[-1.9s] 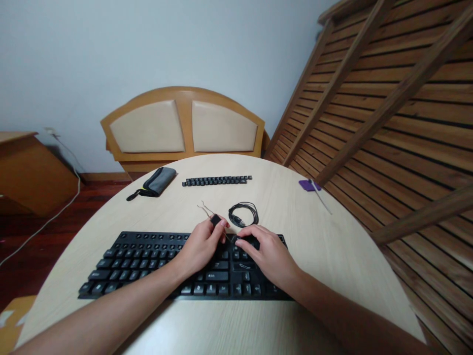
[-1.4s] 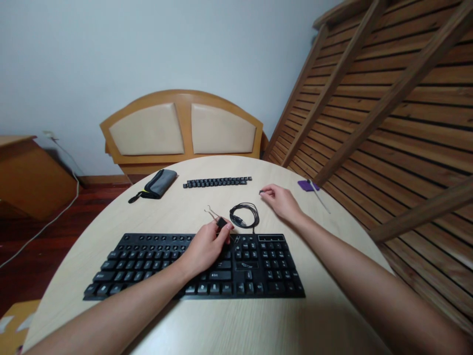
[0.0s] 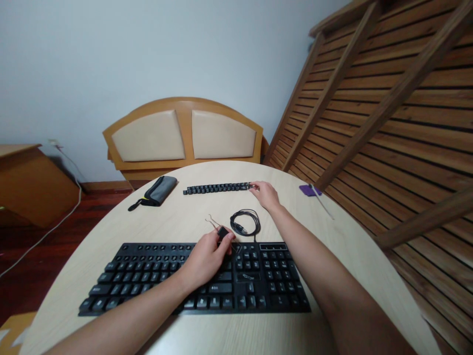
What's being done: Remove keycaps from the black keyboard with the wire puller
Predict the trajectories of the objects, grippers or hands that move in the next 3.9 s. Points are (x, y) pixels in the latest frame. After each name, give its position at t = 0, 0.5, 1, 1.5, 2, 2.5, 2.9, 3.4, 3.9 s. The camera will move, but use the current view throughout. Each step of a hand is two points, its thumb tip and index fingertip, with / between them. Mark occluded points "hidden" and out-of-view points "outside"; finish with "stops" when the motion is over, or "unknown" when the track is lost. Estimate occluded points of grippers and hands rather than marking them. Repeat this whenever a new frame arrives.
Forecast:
wire keycap puller: (223, 233) (223, 236) (227, 242) (230, 244) (229, 243) (224, 236) stops
black keycap: hidden hidden hidden hidden (243, 252) (253, 232) (265, 204) (257, 188) (254, 186)
left hand: (234, 232)/(233, 246) (235, 236)/(236, 246) (241, 245)/(240, 250) (241, 248)/(243, 255) (240, 247)/(242, 256) (235, 236)/(238, 239) stops
right hand: (251, 189)/(250, 185) (259, 205)/(259, 202) (250, 259)/(244, 253) (247, 259)/(242, 254) (246, 258)/(244, 256) (255, 233)/(251, 230) (266, 205)/(264, 203) (258, 189)/(257, 187) (256, 189)/(255, 185)

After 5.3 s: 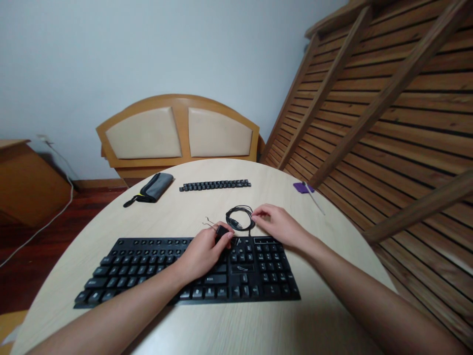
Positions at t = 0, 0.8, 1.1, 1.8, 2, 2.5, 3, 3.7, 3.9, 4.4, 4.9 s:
black keycap: hidden hidden hidden hidden hidden (238, 244) (244, 233) (259, 189) (258, 185) (254, 184) (254, 184)
left hand: (232, 232)/(235, 237) (230, 232)/(229, 246) (230, 234)/(230, 239) (235, 240)/(234, 245) (234, 237)/(235, 246) (234, 238)/(236, 246) (228, 229)/(229, 237) (229, 231)/(231, 235) stops
right hand: (254, 217)/(252, 217) (240, 258)/(238, 246) (239, 259)/(238, 251) (240, 257)/(239, 250) (239, 256)/(238, 250) (240, 254)/(240, 252) (247, 235)/(244, 233) (260, 191)/(258, 189) (259, 187)/(257, 185) (255, 186)/(254, 182) (255, 186)/(252, 182)

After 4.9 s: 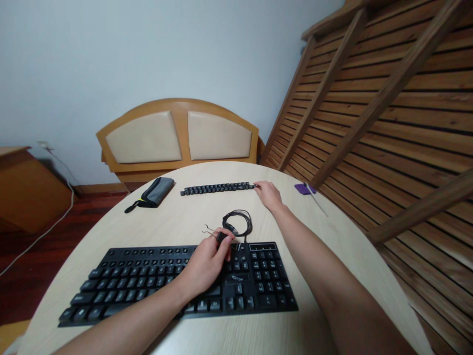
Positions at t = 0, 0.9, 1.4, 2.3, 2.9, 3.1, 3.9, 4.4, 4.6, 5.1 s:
black keyboard: (183, 281) (181, 283) (171, 277) stops
black keycap: hidden hidden hidden hidden (243, 250) (256, 236) (266, 191) (261, 185) stops
left hand: (231, 235)/(235, 239) (233, 235)/(236, 241) (235, 240)/(233, 260) (237, 244)/(240, 251) (232, 237)/(236, 243) (231, 235)/(234, 241) (233, 238)/(237, 240) stops
right hand: (256, 188)/(253, 185) (281, 323)/(250, 243) (256, 314)/(237, 243) (244, 257)/(241, 254) (246, 252)/(241, 249) (255, 234)/(252, 233) (266, 192)/(263, 190) (263, 188)/(259, 184) (262, 188)/(259, 184) (265, 193)/(265, 180)

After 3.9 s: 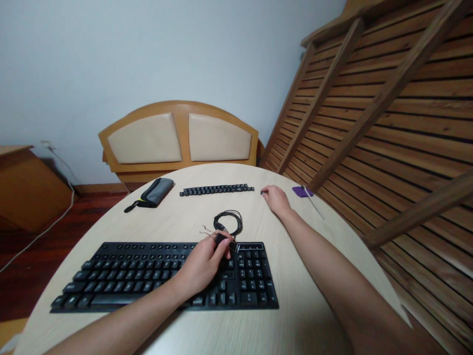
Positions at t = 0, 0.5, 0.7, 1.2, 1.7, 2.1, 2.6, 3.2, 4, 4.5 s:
left hand: (229, 238)/(233, 240) (229, 238)/(234, 241) (229, 238)/(234, 241) (230, 239)/(235, 243) (232, 241)/(236, 247) (231, 239)/(235, 244) (231, 239)/(231, 252) (229, 243)/(229, 244) (233, 248)/(235, 251) (232, 246)/(234, 253)
right hand: (264, 194)/(261, 192) (261, 190)/(257, 186) (260, 190)/(257, 186) (263, 195)/(263, 182) (254, 268)/(246, 234) (259, 311)/(238, 245) (250, 308)/(232, 243) (241, 265)/(235, 253) (242, 258)/(236, 252) (240, 257)/(236, 255)

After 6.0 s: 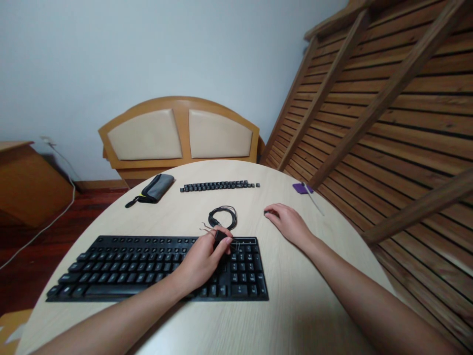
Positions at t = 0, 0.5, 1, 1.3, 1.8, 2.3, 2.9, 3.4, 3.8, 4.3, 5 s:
black keycap: (265, 212) (268, 191) (263, 185) stops
left hand: (230, 236)/(232, 238) (230, 236)/(232, 238) (230, 236)/(232, 238) (230, 236)/(232, 238) (231, 236)/(232, 239) (232, 238)/(233, 239) (232, 241)/(234, 240) (234, 241)/(236, 244) (235, 245)/(237, 248) (236, 248)/(236, 251) (233, 245)/(236, 259)
right hand: (267, 214)/(265, 212) (269, 194)/(267, 191) (265, 187)/(262, 183) (263, 187)/(261, 183) (263, 187)/(261, 182) (266, 204)/(266, 191) (259, 308)/(241, 234) (253, 306)/(236, 236) (246, 261)/(240, 250) (246, 254)/(239, 249) (244, 253)/(237, 248)

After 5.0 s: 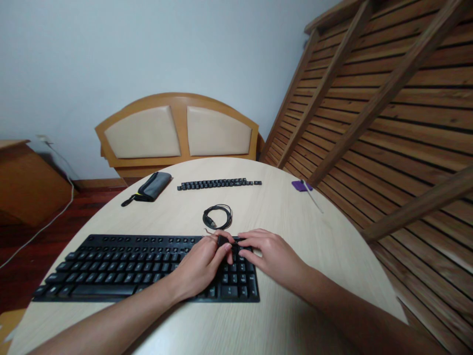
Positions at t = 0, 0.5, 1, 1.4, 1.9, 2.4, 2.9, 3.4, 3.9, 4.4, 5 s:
black keyboard: (151, 266) (151, 266) (151, 266) (151, 266) (151, 266) (151, 266) (151, 266) (149, 267) (140, 269) stops
black keycap: hidden (241, 241) (267, 209) (269, 191) (264, 182) stops
left hand: (229, 244)/(232, 258) (226, 237)/(232, 242) (225, 233)/(230, 238) (226, 234)/(231, 237) (226, 234)/(231, 239) (226, 233)/(231, 241) (229, 238)/(232, 249) (230, 241)/(235, 244) (230, 240)/(232, 247) (234, 247)/(235, 255) (230, 247)/(232, 255)
right hand: (241, 252)/(234, 247) (243, 243)/(237, 239) (270, 210)/(268, 208) (271, 193)/(269, 191) (267, 185)/(264, 181) (267, 184)/(265, 178) (260, 205)/(261, 199) (246, 251)/(241, 246) (241, 255)/(233, 246) (240, 256)/(236, 254) (237, 256)/(234, 255)

